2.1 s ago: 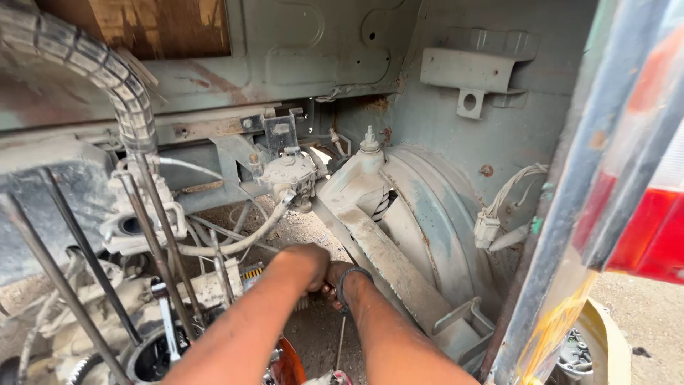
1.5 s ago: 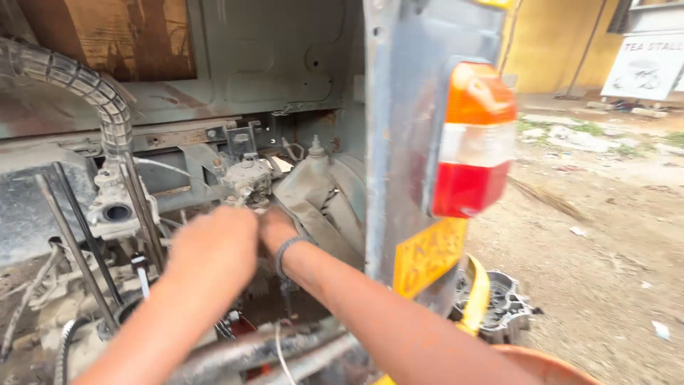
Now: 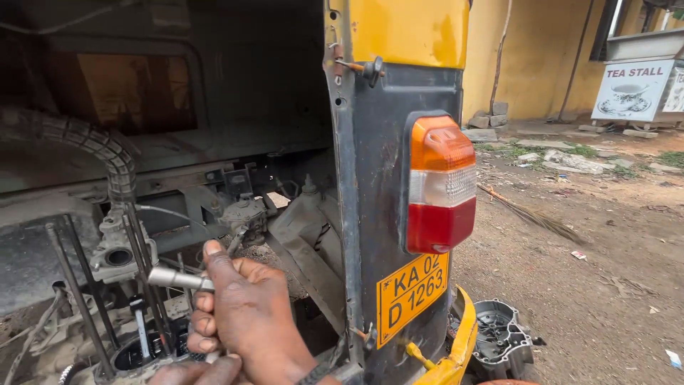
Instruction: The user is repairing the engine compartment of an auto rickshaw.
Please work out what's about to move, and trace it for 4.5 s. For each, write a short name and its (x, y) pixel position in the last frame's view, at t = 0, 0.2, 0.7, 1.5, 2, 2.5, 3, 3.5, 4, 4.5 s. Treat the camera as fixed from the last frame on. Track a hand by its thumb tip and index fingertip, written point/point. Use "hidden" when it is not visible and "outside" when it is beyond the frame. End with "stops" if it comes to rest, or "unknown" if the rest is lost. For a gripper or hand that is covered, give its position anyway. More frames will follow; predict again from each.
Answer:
steel ring spanner: (227, 377) (101, 327) (237, 228) (230, 223) (240, 233) (235, 241) (235, 247) (250, 254) stops
chrome socket tool: (180, 279) (229, 235) (243, 299) hidden hidden hidden (237, 328) (247, 309) (248, 313) hidden
left hand: (252, 348)/(252, 344) (207, 254)/(208, 267) (252, 230)/(236, 244) (242, 228)/(236, 250) (243, 241)/(234, 248) (238, 249)/(236, 259) (249, 254)/(239, 262) (250, 245)/(250, 249) (248, 245)/(249, 243) (245, 235)/(240, 223)
right hand: (223, 242)/(228, 280) (240, 223)/(238, 247) (249, 286)/(245, 289) unknown

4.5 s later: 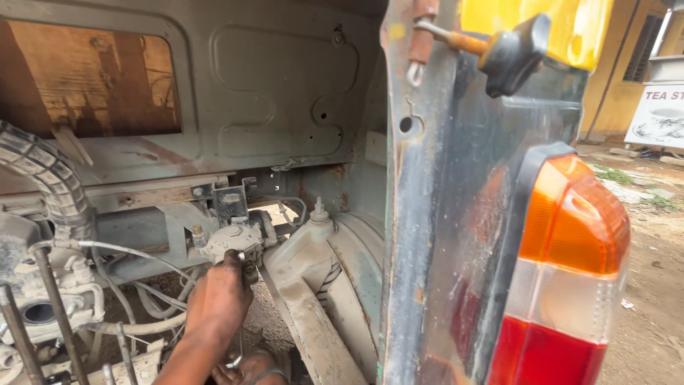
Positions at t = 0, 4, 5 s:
left hand: (233, 281)/(228, 263) (246, 353)/(247, 341) (238, 344)/(246, 334)

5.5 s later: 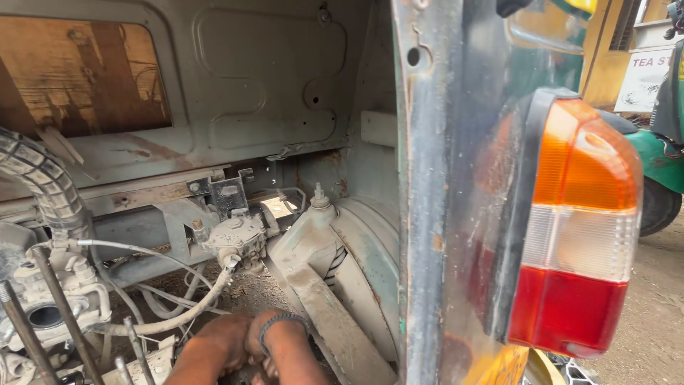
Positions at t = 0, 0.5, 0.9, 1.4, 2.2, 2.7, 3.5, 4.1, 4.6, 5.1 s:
steel ring spanner: hidden hidden hidden (272, 384) outside outside outside outside outside outside
left hand: (238, 359)/(248, 348) (230, 368)/(244, 344) (230, 367)/(242, 336) (244, 360)/(245, 338) (236, 372)/(248, 331) (239, 364)/(250, 336) (247, 355)/(250, 338) (250, 353)/(247, 339) (251, 349)/(247, 333) (255, 356)/(251, 349)
right hand: (265, 366)/(268, 367) outside (261, 363)/(266, 355) (255, 349)/(255, 361) (258, 345)/(257, 356) (258, 343)/(260, 358) (266, 336)/(266, 357) (270, 339)/(266, 355) (271, 335)/(265, 350) (273, 333)/(265, 355)

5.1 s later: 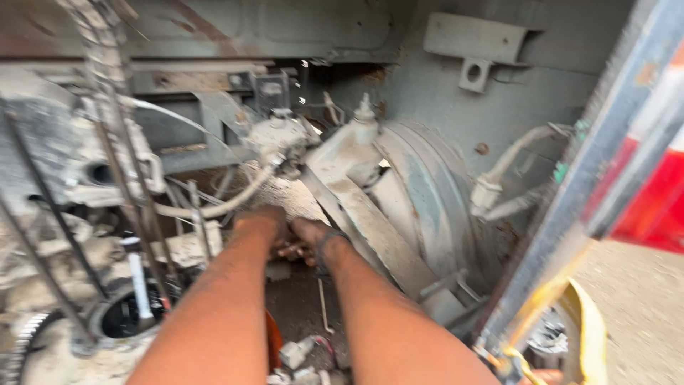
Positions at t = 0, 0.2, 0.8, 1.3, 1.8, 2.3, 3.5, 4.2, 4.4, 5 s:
steel ring spanner: (323, 299) (325, 290) (322, 293) (324, 295) (331, 297) (324, 294) (330, 284) (331, 289) (327, 295) (324, 295)
left hand: (274, 242)/(270, 238) (270, 240)/(268, 234) (282, 240)/(277, 231) (289, 246)/(277, 236) (287, 240)/(283, 226) (290, 242)/(283, 235) (291, 242)/(288, 240) (295, 246)/(286, 243) (298, 242)/(288, 240) (292, 241)/(287, 233)
right hand: (291, 227)/(284, 244) (292, 221)/(288, 236) (294, 226)/(290, 237) (293, 229)/(291, 241) (300, 230)/(296, 246) (305, 228)/(300, 241) (304, 236)/(302, 240) (302, 237)/(301, 247) (307, 227)/(300, 242) (305, 232)/(304, 245)

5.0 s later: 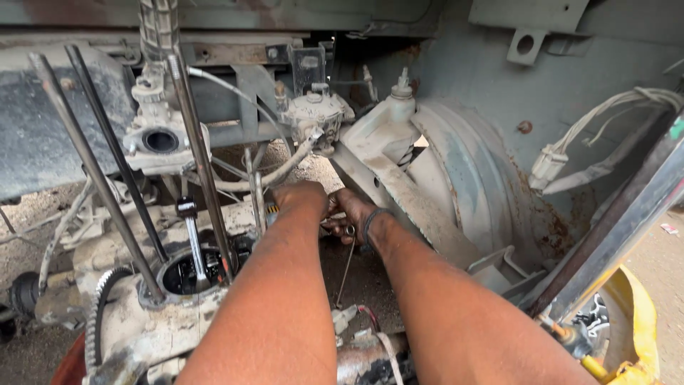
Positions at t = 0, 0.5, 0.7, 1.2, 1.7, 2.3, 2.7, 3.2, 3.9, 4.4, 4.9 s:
steel ring spanner: (346, 267) (347, 263) (335, 254) (349, 237) (322, 194) (289, 173) (306, 164) (309, 144) (309, 156) (310, 155) (313, 144)
left hand: (317, 214)/(311, 206) (316, 216)/(313, 207) (316, 216)/(315, 208) (334, 211)/(334, 207) (331, 166)/(336, 180) (298, 140)/(298, 151) (316, 175)/(306, 165) (302, 150)/(304, 153) (301, 143)/(297, 159) (311, 171)/(304, 163) (318, 162)/(311, 150)
right hand: (329, 206)/(328, 218) (331, 200)/(333, 206) (335, 187)/(336, 193) (331, 169)/(339, 173) (339, 128)/(334, 127) (290, 217)/(290, 224) (284, 220)/(288, 215) (289, 222)/(291, 227) (286, 219)/(289, 222) (288, 218)/(294, 221) (285, 221)/(290, 227)

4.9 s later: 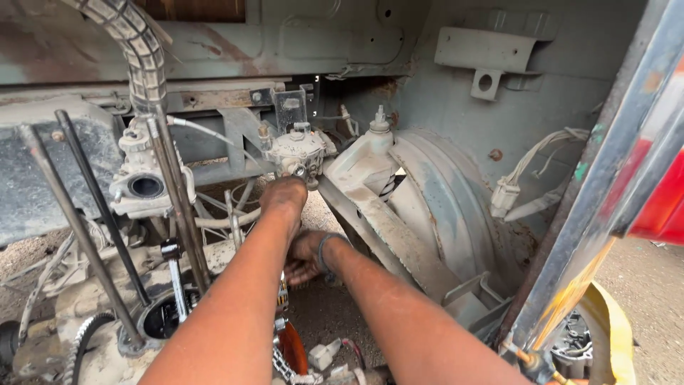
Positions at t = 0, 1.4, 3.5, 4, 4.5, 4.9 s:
steel ring spanner: (298, 184) (296, 193) (269, 203) (263, 205) (268, 201) (269, 198)
left hand: (304, 201)/(297, 189) (291, 189)/(293, 203) (256, 192)/(264, 214) (251, 177)/(254, 205) (258, 182)/(255, 206) (263, 187)/(258, 205)

